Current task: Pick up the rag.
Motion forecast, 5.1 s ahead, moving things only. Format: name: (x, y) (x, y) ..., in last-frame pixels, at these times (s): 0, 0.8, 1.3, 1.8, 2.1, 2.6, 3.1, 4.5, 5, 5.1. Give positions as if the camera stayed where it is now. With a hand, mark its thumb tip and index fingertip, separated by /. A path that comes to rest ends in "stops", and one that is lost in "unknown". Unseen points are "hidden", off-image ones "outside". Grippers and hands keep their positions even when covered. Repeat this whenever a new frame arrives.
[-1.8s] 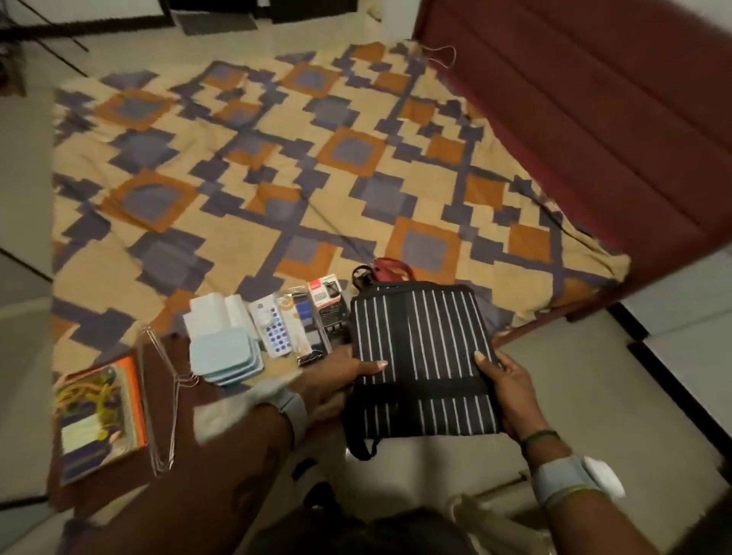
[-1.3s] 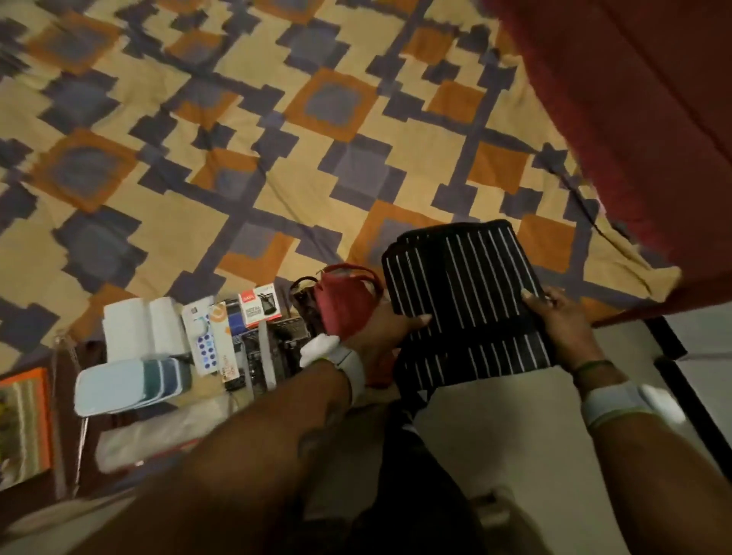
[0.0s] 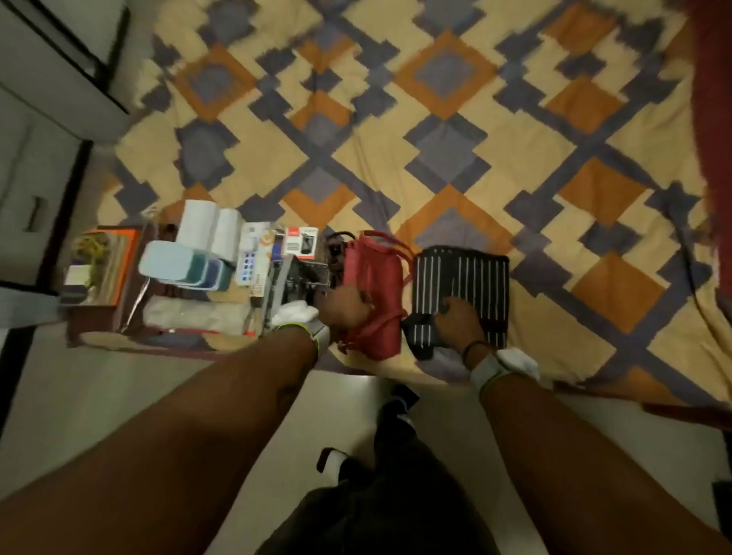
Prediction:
left hand: (374, 307)/(369, 312) outside outside outside outside outside outside outside outside outside
right hand: (439, 318)/(439, 319) (251, 466)/(252, 450) outside outside outside outside outside outside outside outside

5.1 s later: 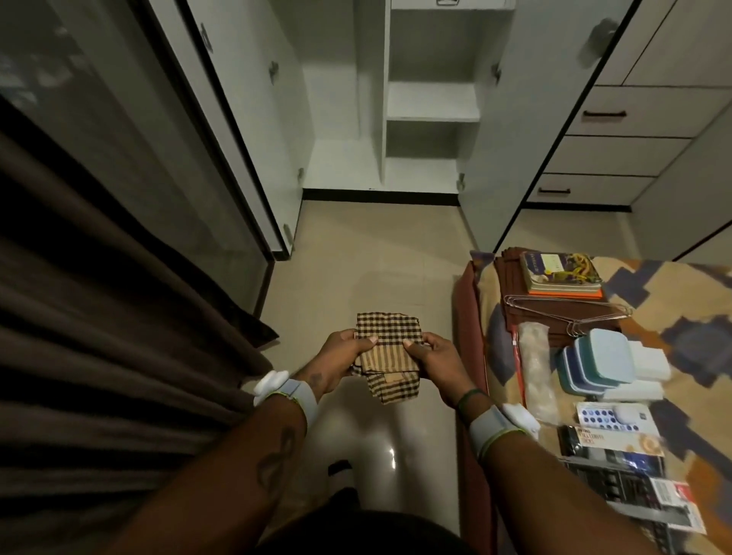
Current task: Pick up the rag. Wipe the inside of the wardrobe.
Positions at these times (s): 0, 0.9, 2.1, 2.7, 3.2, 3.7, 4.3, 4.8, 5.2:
tan and black checkered rag: (388, 354) (421, 193) (411, 87) (427, 66) (437, 64) (455, 72) (480, 56) (458, 76) (450, 65)
left hand: (375, 341)/(377, 340) (401, 183)/(398, 194) (391, 89)/(392, 95) (397, 65)/(399, 58) (407, 65)/(409, 58) (418, 92)/(430, 101) (468, 62)/(470, 80) (433, 77)/(436, 81) (412, 69)/(419, 65)
right hand: (406, 343)/(403, 343) (440, 189)/(430, 177) (437, 73)/(438, 80) (453, 74)/(450, 60) (457, 57)/(452, 54) (463, 48)/(464, 50) (492, 36)/(484, 37) (481, 68)/(478, 71) (480, 62)/(473, 61)

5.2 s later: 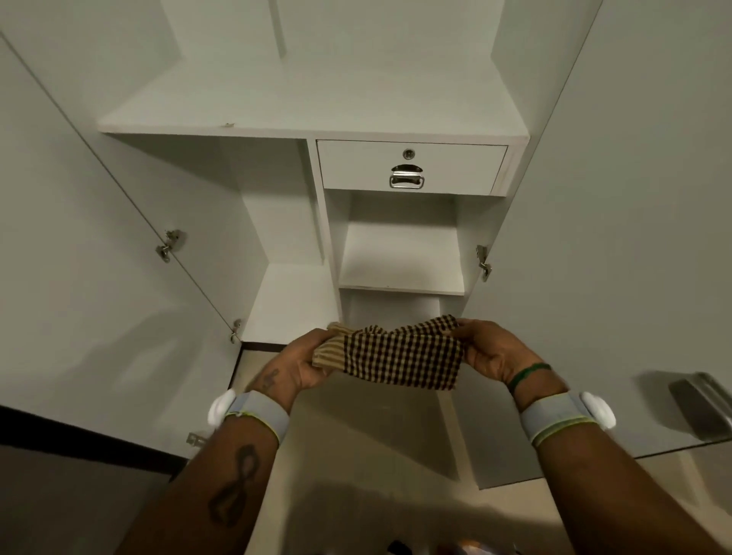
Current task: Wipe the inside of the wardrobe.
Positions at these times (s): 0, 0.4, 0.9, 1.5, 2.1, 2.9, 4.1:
tan and black checkered rag: (395, 354) (402, 362) (393, 318) (385, 306) (378, 336) (391, 319) (380, 198)
left hand: (332, 340)/(341, 344) (342, 361)/(350, 356) (312, 314)/(317, 310) (307, 299)/(322, 296) (332, 328)/(333, 303) (373, 299)/(378, 276) (372, 177)/(377, 181)
right hand: (449, 339)/(438, 328) (454, 346)/(441, 338) (467, 290)/(454, 292) (468, 289)/(452, 294) (430, 327)/(418, 317) (404, 299)/(396, 297) (394, 186)/(386, 189)

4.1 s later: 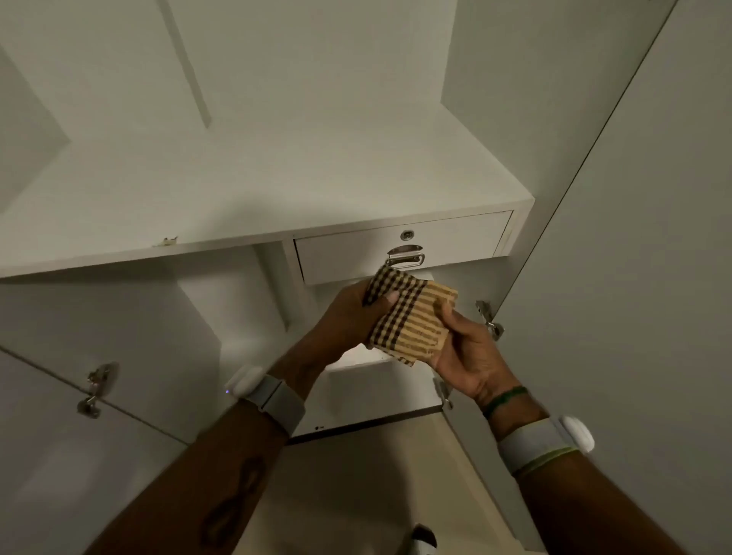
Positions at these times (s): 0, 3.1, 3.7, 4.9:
tan and black checkered rag: (409, 316) hidden outside outside
left hand: (394, 292)/(396, 290) outside outside outside

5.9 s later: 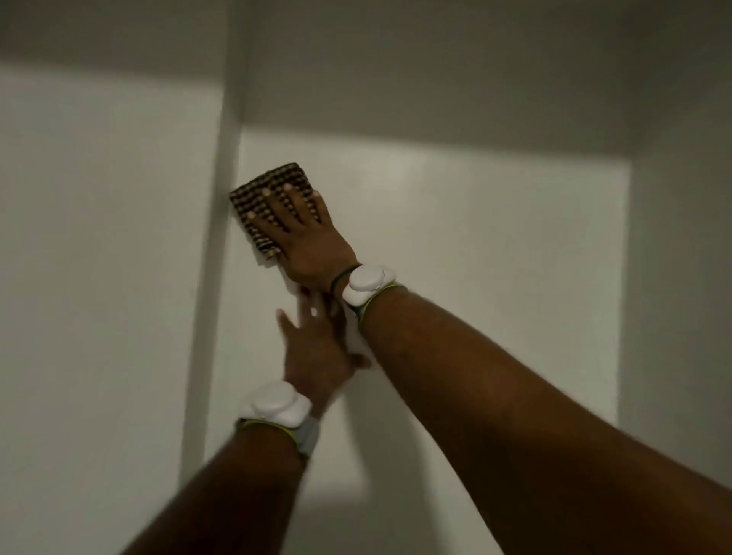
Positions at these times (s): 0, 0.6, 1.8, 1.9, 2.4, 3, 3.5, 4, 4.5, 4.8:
tan and black checkered rag: (273, 208) (562, 241) (510, 313) (403, 308) (347, 351) (470, 427) (280, 455) (580, 505) (241, 505) (496, 508)
left hand: (387, 347)/(334, 293) (381, 367)/(353, 294) (353, 455)/(324, 372) (346, 468)/(314, 386) (324, 494)/(304, 420) (274, 513)/(292, 454) (222, 426)/(224, 376) (267, 468)/(296, 385) (244, 432)/(293, 397) (263, 503)/(317, 426)
right hand: (276, 248)/(257, 216) (515, 239)/(551, 225) (471, 317)/(500, 300) (371, 337)/(390, 299) (353, 390)/(339, 356) (430, 437)/(461, 417) (297, 500)/(269, 460) (542, 517)/(572, 496) (238, 552)/(220, 508) outside/(484, 505)

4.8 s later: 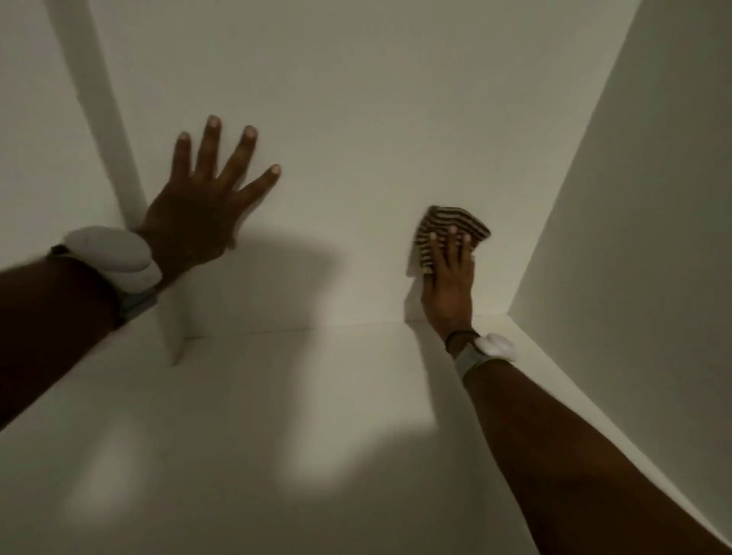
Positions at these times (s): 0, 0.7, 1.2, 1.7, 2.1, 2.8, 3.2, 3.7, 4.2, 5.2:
tan and black checkered rag: (450, 236) (209, 295) (502, 279) (362, 303) (203, 319) (155, 238) (135, 192) outside outside hidden
left hand: (231, 242)/(275, 159) (223, 208)/(276, 163) (284, 275)/(292, 193) (254, 249)/(284, 197) (218, 248)/(249, 231) (89, 221)/(14, 75) (23, 60)/outside (10, 8)/outside outside outside
right hand: (437, 271)/(440, 234) (181, 328)/(181, 298) (483, 309)/(489, 283) (335, 321)/(355, 298) (183, 348)/(189, 321) (124, 221)/(159, 210) (110, 185)/(147, 169) outside outside unknown

